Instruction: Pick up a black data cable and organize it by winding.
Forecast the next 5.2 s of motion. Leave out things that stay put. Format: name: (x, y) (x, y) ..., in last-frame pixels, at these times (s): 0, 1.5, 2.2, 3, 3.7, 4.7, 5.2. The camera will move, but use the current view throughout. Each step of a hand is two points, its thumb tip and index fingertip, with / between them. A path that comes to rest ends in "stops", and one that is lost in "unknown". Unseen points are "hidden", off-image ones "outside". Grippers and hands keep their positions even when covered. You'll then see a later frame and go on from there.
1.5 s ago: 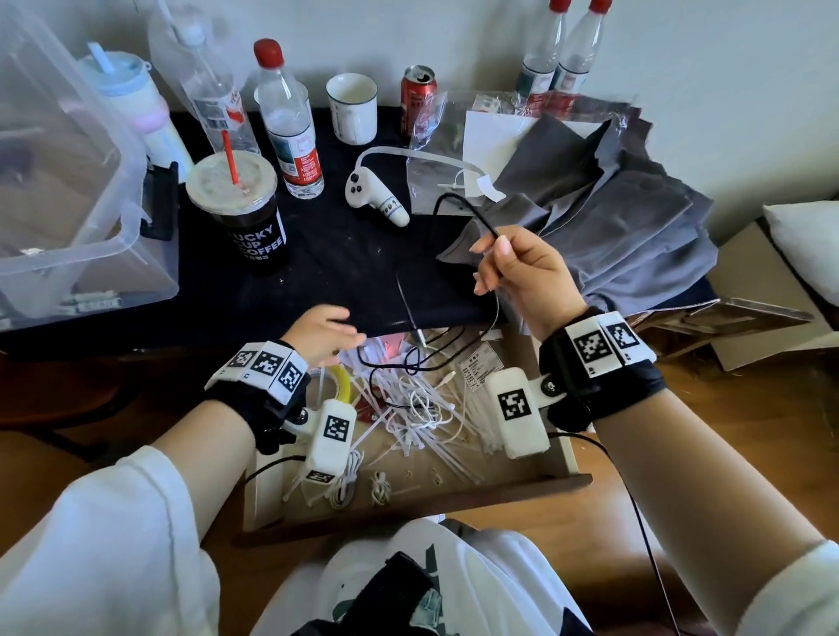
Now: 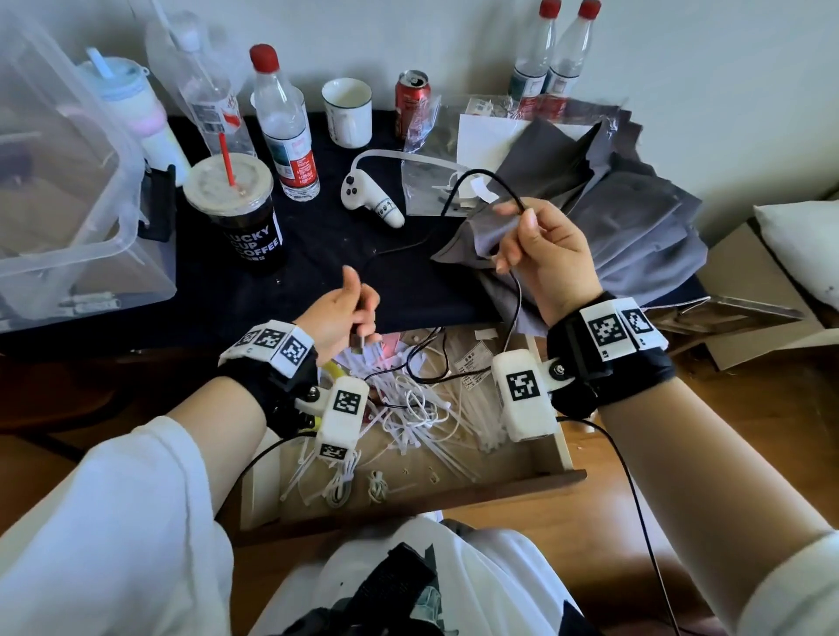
black data cable: (516, 299) (410, 350) (421, 321) (400, 310) (384, 295) (402, 235) (371, 296)
left hand: (356, 260)/(373, 305) (389, 223)/(404, 196) (417, 272)/(419, 302) (405, 217)/(409, 188) (401, 262)/(409, 247) (376, 189)/(426, 179) (382, 250)/(378, 234)
right hand: (517, 218)/(496, 211) (389, 298)/(374, 302) (403, 289)/(422, 269) (397, 271)/(392, 287) (389, 297)/(402, 305) (407, 246)/(415, 285) (382, 314)/(378, 316)

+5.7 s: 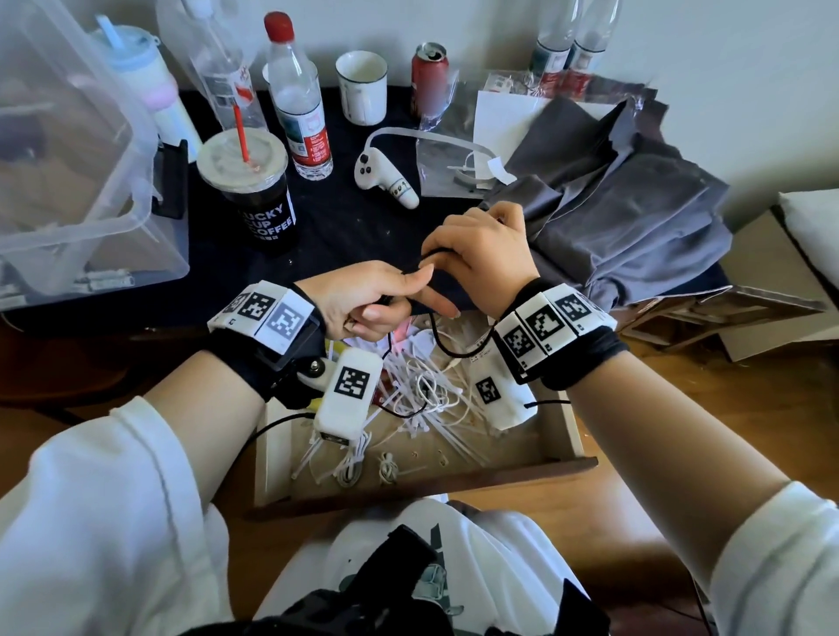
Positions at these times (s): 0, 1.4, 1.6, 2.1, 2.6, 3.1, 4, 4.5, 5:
black data cable: (430, 304) (390, 249) (388, 240) (417, 273) (412, 238) (378, 246) (426, 248) (393, 216) (389, 285)
left hand: (431, 264)/(450, 315) (395, 217)/(369, 159) (395, 211)/(373, 153) (435, 256)/(436, 304) (395, 148)/(421, 149) (395, 216)/(384, 200) (434, 213)/(441, 243) (397, 170)/(423, 165) (416, 269)/(420, 297)
right hand: (417, 250)/(424, 261) (414, 286)/(414, 274) (428, 265)/(421, 269) (436, 242)/(444, 240) (425, 254)/(407, 271) (405, 292)/(402, 290) (450, 255)/(444, 219) (419, 298)/(399, 294) (404, 283)/(403, 277)

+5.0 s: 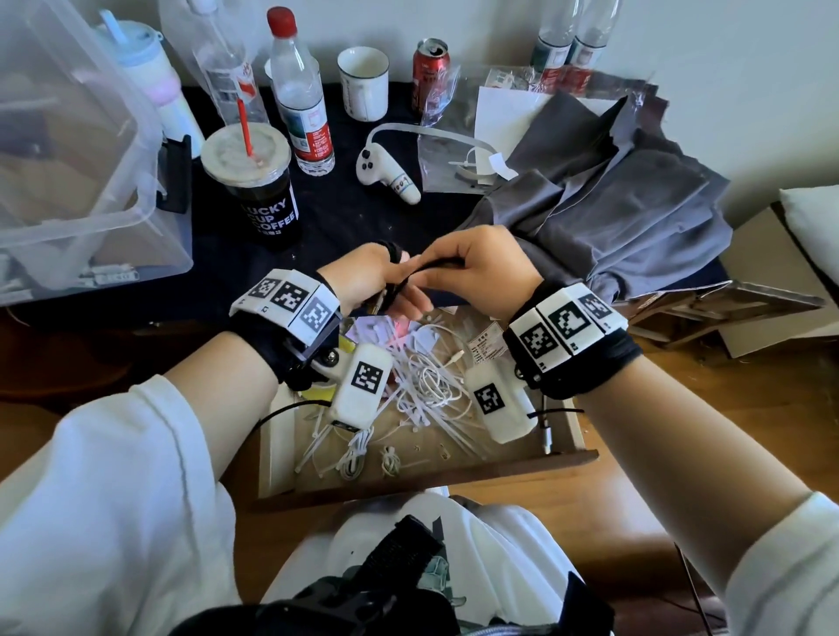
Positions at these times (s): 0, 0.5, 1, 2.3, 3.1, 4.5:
black data cable: (392, 278) (410, 244) (388, 214) (426, 242) (415, 258) (353, 306)
left hand: (419, 262)/(423, 289) (426, 218)/(419, 241) (415, 197)/(431, 173) (395, 175)/(394, 236) (441, 206)/(461, 238) (379, 344)/(374, 328)
right hand: (408, 275)/(406, 269) (453, 233)/(435, 227) (409, 308)/(392, 290) (447, 206)/(432, 274) (428, 215)/(422, 256) (331, 277)/(354, 294)

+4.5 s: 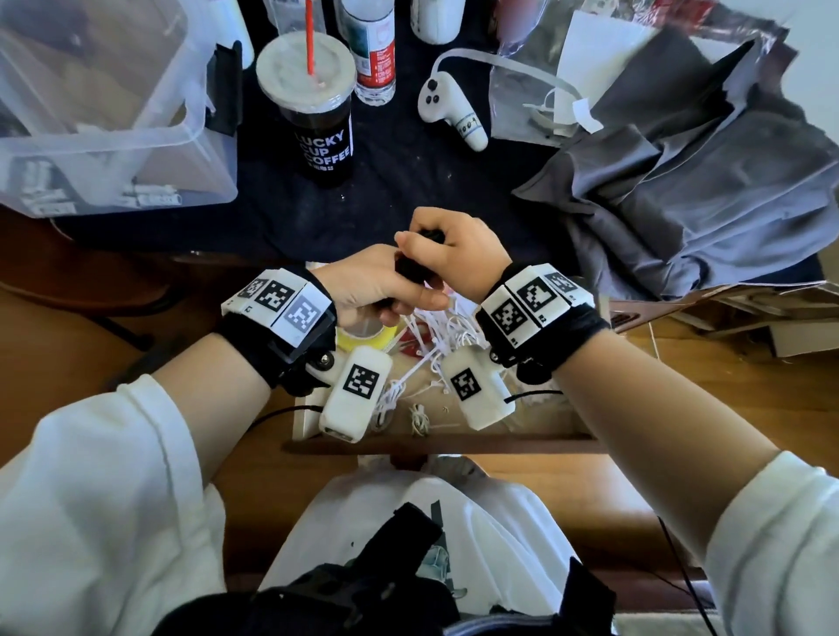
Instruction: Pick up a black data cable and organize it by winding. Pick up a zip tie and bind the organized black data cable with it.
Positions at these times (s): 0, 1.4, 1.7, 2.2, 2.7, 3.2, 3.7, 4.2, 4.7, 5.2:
black data cable: (414, 266) (274, 326) (303, 318) (417, 258) (450, 205) (460, 192) (486, 204) (456, 172) (485, 168) (494, 171)
white zip tie: hidden hidden (412, 381) (448, 270) (475, 232) (514, 211) (506, 236) (492, 197) (499, 187) (496, 188)
left hand: (438, 311)/(435, 294) (296, 341)/(298, 347) (329, 336)/(325, 337) (442, 280)/(428, 282) (480, 230)/(470, 235) (490, 220)/(489, 210) (515, 241)/(515, 224) (477, 206)/(489, 205) (496, 215)/(502, 216) (502, 217)/(501, 216)
right hand: (393, 231)/(418, 253) (368, 380)/(377, 377) (410, 358)/(398, 352) (465, 249)/(455, 236) (480, 224)/(498, 208) (504, 217)/(506, 230) (508, 238)/(508, 247) (539, 183)/(501, 193) (510, 168)/(527, 203) (504, 170)/(522, 203)

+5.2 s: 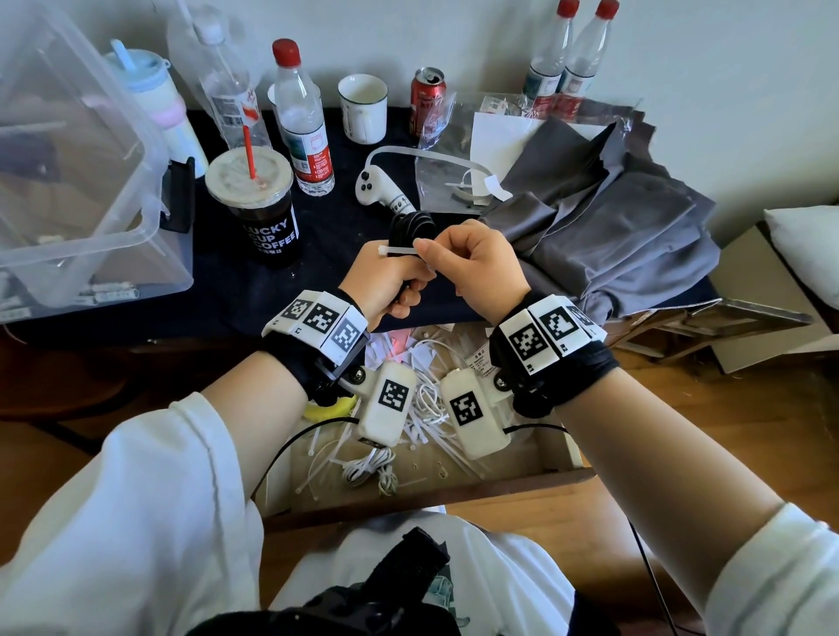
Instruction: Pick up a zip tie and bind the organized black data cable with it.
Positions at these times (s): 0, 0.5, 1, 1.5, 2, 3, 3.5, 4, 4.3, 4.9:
black data cable: (409, 239) (410, 238) (411, 240) (418, 242) (418, 238) (413, 235) (411, 234) (398, 227) (411, 236) (425, 247)
white zip tie: (412, 252) (414, 250) (415, 253) (420, 257) (420, 249) (413, 253) (409, 255) (434, 258) (443, 267) (421, 264)
left hand: (424, 274)/(419, 273) (428, 272)/(425, 275) (428, 276)/(425, 277) (429, 278)/(425, 280) (432, 274)/(432, 275) (435, 286)/(439, 294) (410, 272)/(415, 270) (415, 251)/(426, 240) (444, 254)/(431, 269) (454, 265)/(437, 278)
right hand: (415, 237)/(431, 261) (422, 236)/(442, 265) (423, 238)/(440, 266) (429, 245)/(449, 273) (428, 237)/(448, 270) (397, 254)/(399, 254) (418, 241)/(424, 250) (457, 264)/(458, 268) (427, 265)/(428, 283) (438, 281)/(442, 304)

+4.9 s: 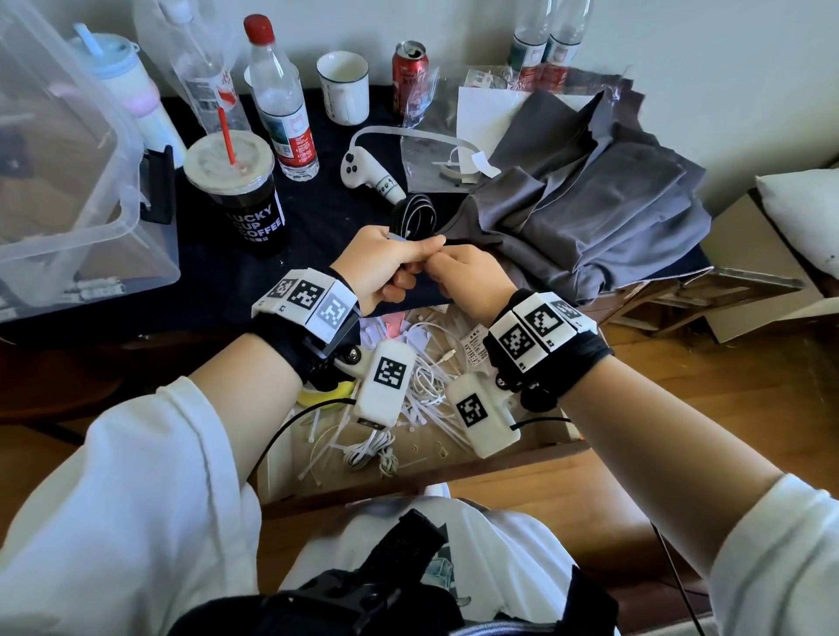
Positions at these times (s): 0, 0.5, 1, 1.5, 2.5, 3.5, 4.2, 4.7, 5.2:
black data cable: (412, 226) (410, 222) (398, 226) (418, 239) (427, 193) (403, 196) (434, 235) (439, 227) (440, 230)
white zip tie: (409, 243) (414, 254) (426, 251) (447, 258) (466, 207) (440, 209) (455, 246) (461, 247) (460, 254)
left hand: (442, 243)/(425, 257) (434, 221)/(411, 248) (428, 223)/(418, 249) (447, 248)/(442, 256) (475, 199)/(466, 206) (399, 209)/(420, 210) (435, 245)/(453, 240) (428, 240)/(452, 242) (430, 245)/(452, 246)
right hand: (427, 259)/(432, 282) (411, 262)/(432, 305) (437, 247)/(460, 281) (444, 252)/(456, 272) (471, 205)/(507, 233) (485, 183)/(447, 176) (440, 208)/(452, 220) (461, 227)/(482, 229) (450, 229)/(472, 235)

